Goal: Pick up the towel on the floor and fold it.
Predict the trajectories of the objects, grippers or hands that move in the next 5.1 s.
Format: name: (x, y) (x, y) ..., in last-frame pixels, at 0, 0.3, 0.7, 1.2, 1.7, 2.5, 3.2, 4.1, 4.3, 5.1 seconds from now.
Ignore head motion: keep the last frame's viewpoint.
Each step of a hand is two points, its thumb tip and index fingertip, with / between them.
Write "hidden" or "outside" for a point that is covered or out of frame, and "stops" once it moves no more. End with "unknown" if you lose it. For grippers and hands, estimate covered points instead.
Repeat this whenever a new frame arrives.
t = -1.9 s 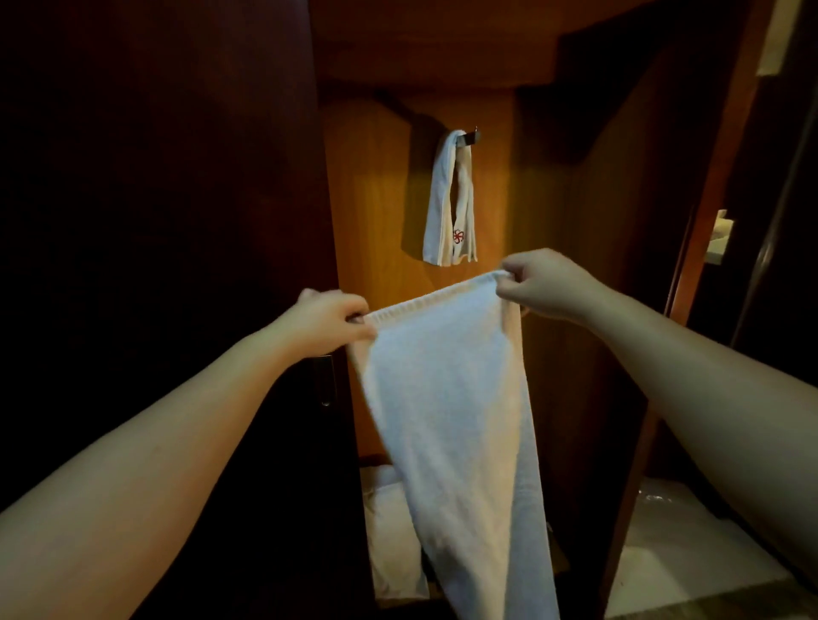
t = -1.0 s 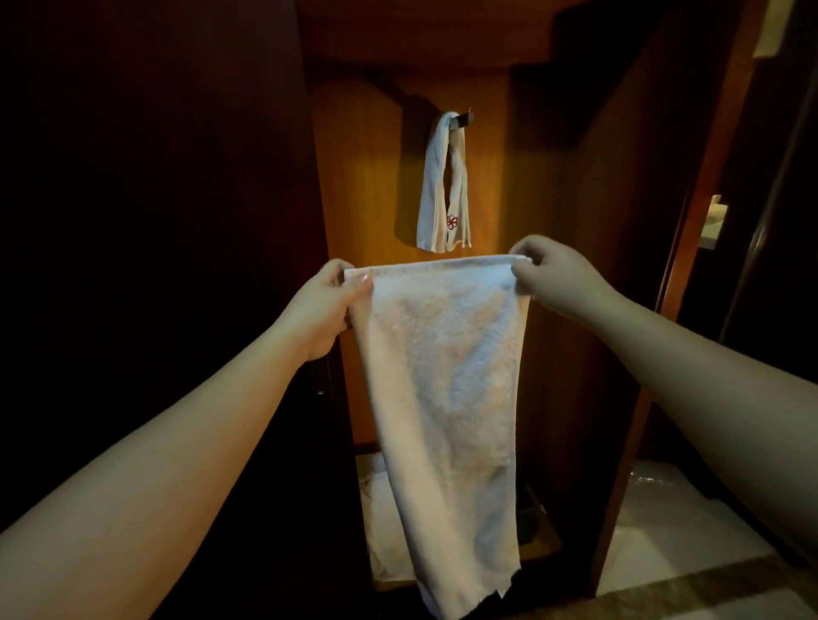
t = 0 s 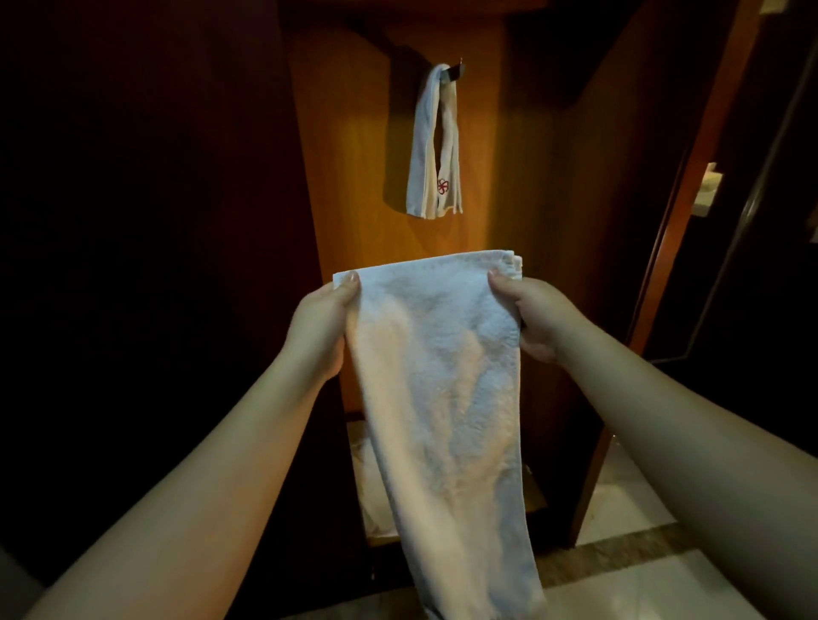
white towel with red flower emblem: (447, 428) (439, 453) (418, 464) (429, 446) (460, 415) (421, 398) (411, 388) (417, 433) (420, 443) (418, 304)
left hand: (355, 273)/(376, 281) (380, 322)/(398, 326) (416, 319)/(447, 332) (368, 286)/(387, 299) (439, 307)/(446, 300) (406, 247)/(403, 255) (386, 233)/(382, 240) (376, 257)/(359, 265) (372, 258)/(353, 268) (368, 283)/(365, 279)
right hand: (484, 275)/(468, 286) (470, 320)/(454, 340) (431, 328)/(405, 353) (447, 274)/(418, 316) (460, 221)/(428, 234) (440, 373)/(455, 354) (440, 349)/(431, 360) (439, 418)/(405, 419) (442, 446)/(401, 436) (415, 241)/(403, 262)

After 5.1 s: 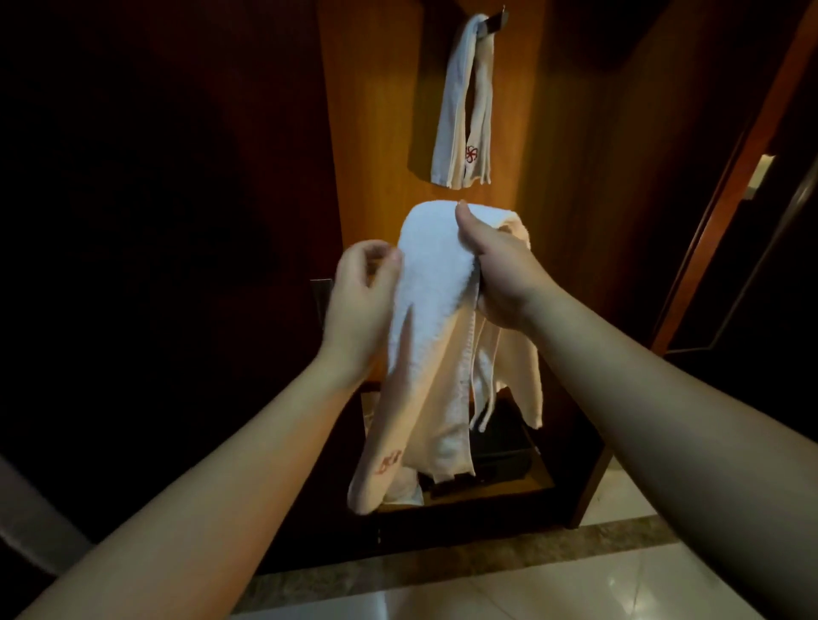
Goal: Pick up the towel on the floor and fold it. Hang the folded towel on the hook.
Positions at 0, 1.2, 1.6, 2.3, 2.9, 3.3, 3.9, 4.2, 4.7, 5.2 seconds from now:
white towel with red flower emblem: (447, 275) (459, 258) (470, 280) (493, 278) (471, 273) (454, 279) (451, 295) (454, 281) (459, 278) (426, 224)
left hand: (397, 250)/(393, 245) (355, 346)/(362, 340) (329, 368)/(325, 361) (331, 351)/(330, 348) (271, 281)/(265, 265) (266, 320)/(266, 300) (253, 339)/(246, 315) (267, 335)/(259, 316) (279, 353)/(278, 364) (340, 371)/(327, 366)
right hand: (450, 206)/(433, 230) (474, 177)/(459, 211) (522, 202)/(516, 233) (564, 204)/(556, 230) (581, 213)/(563, 229) (570, 237)/(544, 244) (561, 256)/(530, 260) (574, 243)/(539, 244) (564, 230)/(521, 232) (476, 154)/(444, 174)

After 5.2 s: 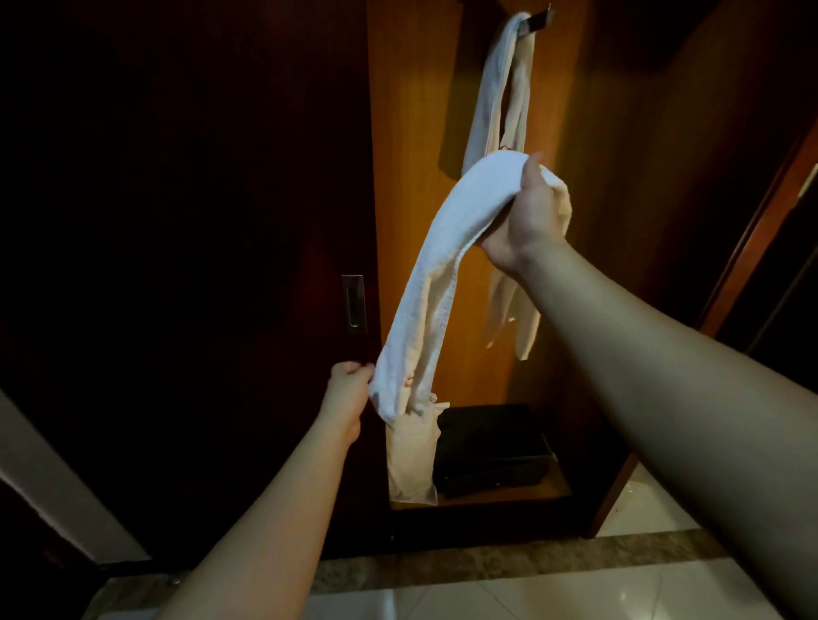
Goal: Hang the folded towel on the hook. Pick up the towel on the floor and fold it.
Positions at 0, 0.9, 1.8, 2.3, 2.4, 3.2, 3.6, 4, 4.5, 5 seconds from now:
white towel with red flower emblem: (467, 224) (463, 102) outside outside outside (545, 20) (536, 97) (535, 101) (530, 107) (530, 107)
left hand: (372, 368)/(358, 362) (390, 77)/(403, 121) outside outside outside (521, 40)/(524, 56) (507, 59)/(523, 86) (519, 79)/(523, 109) (508, 226)/(499, 226) (543, 398)/(531, 386)
right hand: (525, 154)/(488, 174) (516, 62)/(515, 97) outside outside outside/(577, 6) (558, 48)/(542, 64) (550, 52)/(525, 90) (543, 89)/(525, 108) (562, 210)/(556, 225) (602, 427)/(605, 424)

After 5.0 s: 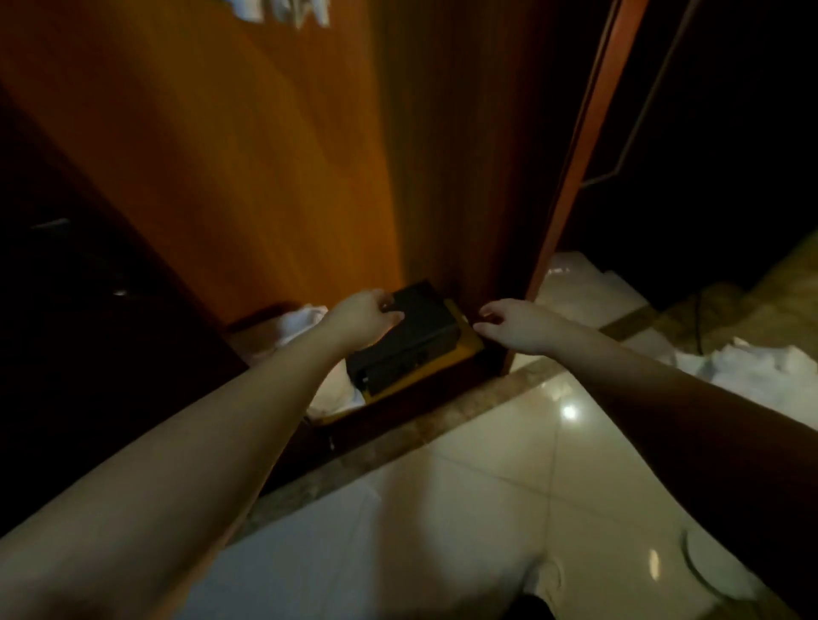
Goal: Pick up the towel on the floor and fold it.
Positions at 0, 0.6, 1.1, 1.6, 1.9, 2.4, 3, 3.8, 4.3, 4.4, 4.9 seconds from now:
white towel with blue flower emblem: hidden (780, 408) (780, 408) (780, 408) (780, 408) (776, 407) (812, 378) outside outside outside (645, 194)
left hand: (401, 310)/(389, 295) (618, 377)/(604, 367) (708, 383)/(696, 380) (728, 364)/(718, 365) (762, 366)/(753, 369) (794, 398)/(787, 392) outside outside outside outside (631, 22)/(641, 17)
right hand: (472, 323)/(479, 313) (676, 420)/(677, 419) (769, 439)/(774, 447) (790, 412)/(794, 423) (809, 408)/(814, 421) (798, 423)/(791, 430) outside outside outside outside outside

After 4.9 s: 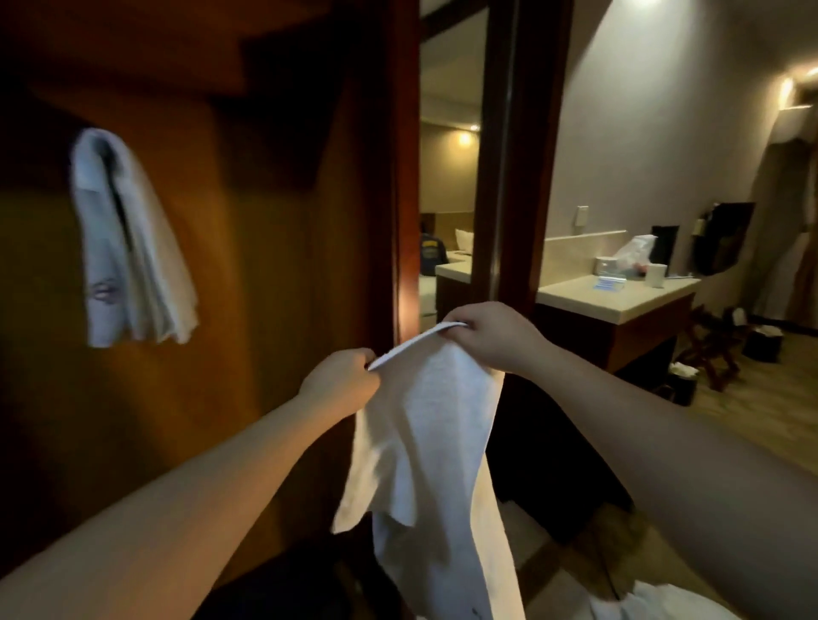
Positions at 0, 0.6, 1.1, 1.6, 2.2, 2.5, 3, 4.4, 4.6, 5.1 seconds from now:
white towel with blue flower emblem: (435, 473) (160, 531) (36, 564) outside outside outside outside (21, 603) (23, 605) outside
left hand: (372, 372)/(382, 366) outside outside outside outside outside outside outside outside outside
right hand: (445, 326)/(440, 336) (287, 299)/(285, 316) (212, 309)/(227, 329) outside outside outside (62, 404)/(108, 402) (27, 336)/(59, 336) (51, 333)/(62, 336) outside

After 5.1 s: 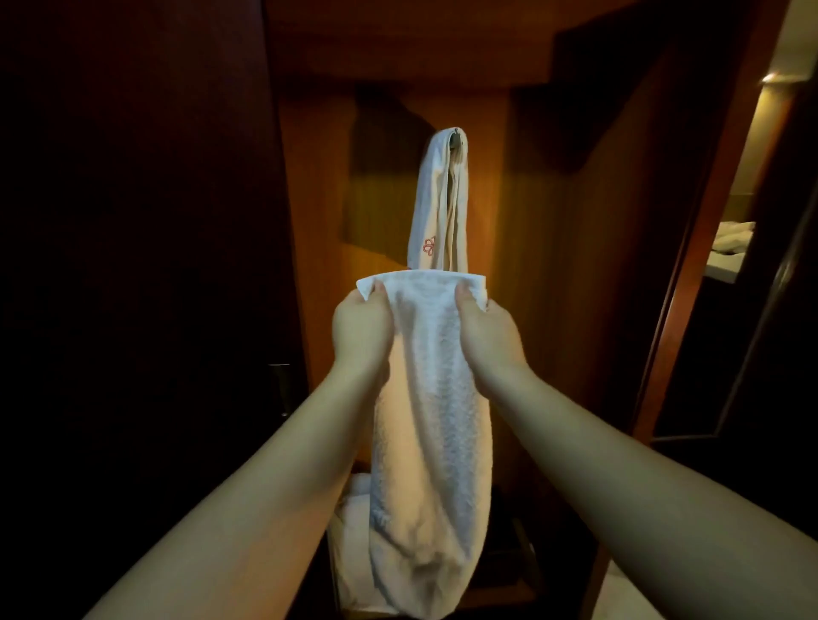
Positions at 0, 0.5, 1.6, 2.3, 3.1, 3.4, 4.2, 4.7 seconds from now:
white towel with blue flower emblem: (431, 441) (427, 452) (475, 404) (407, 424) (461, 393) (466, 393) (464, 413) (465, 440)
left hand: (374, 278)/(391, 291) (434, 281)/(455, 297) (467, 251)/(471, 253) (429, 246)/(425, 243) (413, 211)/(415, 212) (425, 213)/(428, 214) (442, 229)/(429, 238) (438, 256)/(418, 264)
right hand: (453, 284)/(444, 301) (455, 271)/(425, 291) (481, 201)/(450, 234) (422, 339)/(449, 308) (476, 299)/(463, 300) (486, 302)/(477, 304) (460, 387)/(443, 381) (484, 437)/(446, 407)

